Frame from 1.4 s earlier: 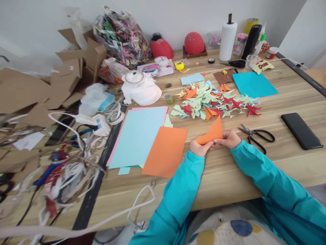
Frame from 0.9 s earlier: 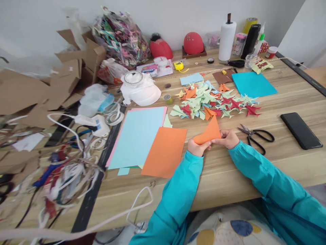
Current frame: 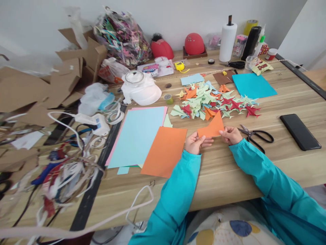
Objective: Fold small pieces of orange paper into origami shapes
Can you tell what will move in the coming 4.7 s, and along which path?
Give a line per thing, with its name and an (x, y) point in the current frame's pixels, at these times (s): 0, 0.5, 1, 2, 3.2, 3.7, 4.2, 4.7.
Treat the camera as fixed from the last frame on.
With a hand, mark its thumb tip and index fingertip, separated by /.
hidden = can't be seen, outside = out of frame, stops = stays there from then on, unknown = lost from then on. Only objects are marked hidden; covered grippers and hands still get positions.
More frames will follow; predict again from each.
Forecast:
small folded orange paper: (213, 127) (211, 128) (212, 133) (212, 136) (213, 131) (211, 131) stops
left hand: (208, 136)/(206, 132) (204, 134)/(198, 126) (206, 138)/(206, 133) (208, 142)/(211, 141) (209, 141)/(213, 140) (206, 141)/(211, 140) (205, 140)/(209, 139) (210, 141)/(212, 139)
right hand: (219, 131)/(227, 135) (218, 137)/(219, 131) (216, 137)/(214, 138) (216, 138)/(213, 139) (218, 138)/(213, 138) (218, 138)/(214, 136) (227, 130)/(224, 129) (217, 137)/(214, 138)

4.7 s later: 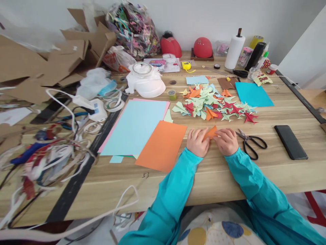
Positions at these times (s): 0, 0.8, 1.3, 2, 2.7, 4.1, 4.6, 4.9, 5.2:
small folded orange paper: (210, 133) (215, 127) (210, 134) (216, 150) (216, 150) (226, 139) (230, 133) (215, 126) (204, 135)
left hand: (209, 140)/(210, 138) (204, 138)/(206, 139) (209, 136)/(208, 138) (217, 143)/(213, 151) (217, 144)/(212, 152) (214, 144)/(215, 149) (207, 140)/(210, 143) (213, 137)/(211, 135) (208, 135)/(203, 131)
right hand: (216, 138)/(213, 138) (228, 129)/(226, 128) (219, 136)/(219, 135) (216, 139)/(215, 139) (220, 133)/(219, 135) (234, 125)/(236, 129) (241, 122)/(241, 128) (226, 130)/(228, 131) (215, 142)/(214, 140)

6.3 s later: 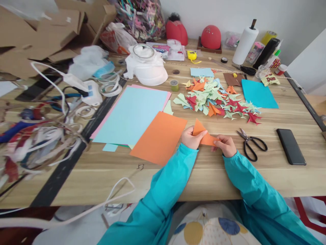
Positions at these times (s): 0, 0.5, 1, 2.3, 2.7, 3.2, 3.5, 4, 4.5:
small folded orange paper: (203, 134) (206, 131) (203, 129) (202, 128) (207, 128) (207, 131) (208, 132) (204, 130) (201, 126)
black-handled scissors: (249, 142) (249, 142) (249, 142) (249, 142) (249, 142) (249, 142) (249, 143) (247, 145) (226, 140)
left hand: (207, 131)/(203, 131) (210, 133)/(206, 128) (210, 132)/(204, 129) (207, 130)/(202, 120) (213, 133)/(214, 128) (215, 139)/(210, 133) (215, 140)/(210, 130) (212, 137)/(207, 127) (207, 131)/(203, 122)
right hand: (213, 142)/(215, 145) (214, 138)/(215, 137) (218, 134)/(214, 138) (216, 138)/(213, 135) (216, 135)/(216, 134) (214, 141)/(214, 138) (247, 148)/(250, 142) (249, 149)/(252, 141) (226, 139)/(219, 135)

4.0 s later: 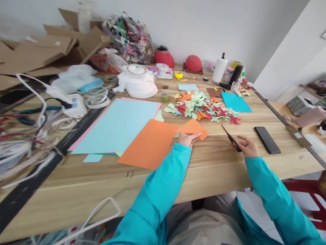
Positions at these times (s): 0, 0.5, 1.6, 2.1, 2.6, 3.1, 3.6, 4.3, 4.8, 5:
black-handled scissors: (232, 140) (214, 134) (213, 142) stops
left hand: (202, 133)/(196, 127) (197, 129)/(193, 123) (197, 130)/(193, 125) (201, 130)/(199, 131) (201, 132)/(200, 131) (201, 131)/(201, 133) stops
right hand: (235, 142)/(236, 136) (214, 133)/(208, 132) (215, 138)/(202, 144) (213, 138)/(203, 144) (215, 138)/(206, 144) (215, 134)/(203, 136) (215, 134)/(202, 139) (216, 131)/(201, 136) (218, 130)/(202, 133) (218, 130)/(202, 132)

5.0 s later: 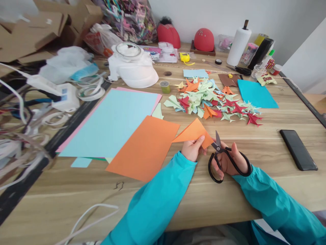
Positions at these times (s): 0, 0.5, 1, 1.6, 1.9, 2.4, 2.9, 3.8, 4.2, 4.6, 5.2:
small folded orange paper: (196, 132) (196, 132) (197, 133) (198, 134) (197, 133) (200, 135) (201, 137) (202, 138) (205, 140) stops
right hand: (232, 141)/(210, 138) (232, 141)/(208, 141) (231, 142)/(208, 144) (234, 140)/(207, 146) (235, 139)/(209, 141) stops

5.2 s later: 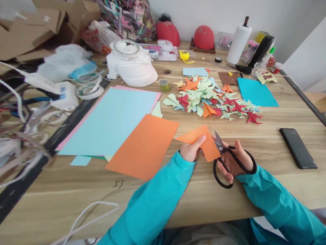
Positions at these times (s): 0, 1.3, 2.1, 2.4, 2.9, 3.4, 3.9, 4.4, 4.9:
small folded orange paper: (204, 138) (207, 141) (206, 140) (206, 140) (207, 141) (208, 143) (207, 141) (211, 145) (213, 156)
black-handled scissors: (226, 155) (228, 155) (228, 154) (227, 154) (227, 154) (228, 154) (228, 153) (231, 154) (232, 159)
left hand: (208, 136)/(212, 138) (208, 138)/(212, 138) (207, 136)/(209, 137) (207, 136)/(208, 137) (207, 137)/(210, 138) (209, 139)/(212, 139) (206, 137)/(209, 136) (208, 141)/(211, 139) (209, 146)/(209, 140)
right hand: (234, 139)/(209, 141) (235, 138)/(211, 139) (238, 136)/(211, 138) (237, 137)/(211, 139) (237, 136)/(211, 138) (236, 136)/(209, 142) (237, 136)/(210, 140) (238, 136)/(211, 145) (233, 145)/(212, 153)

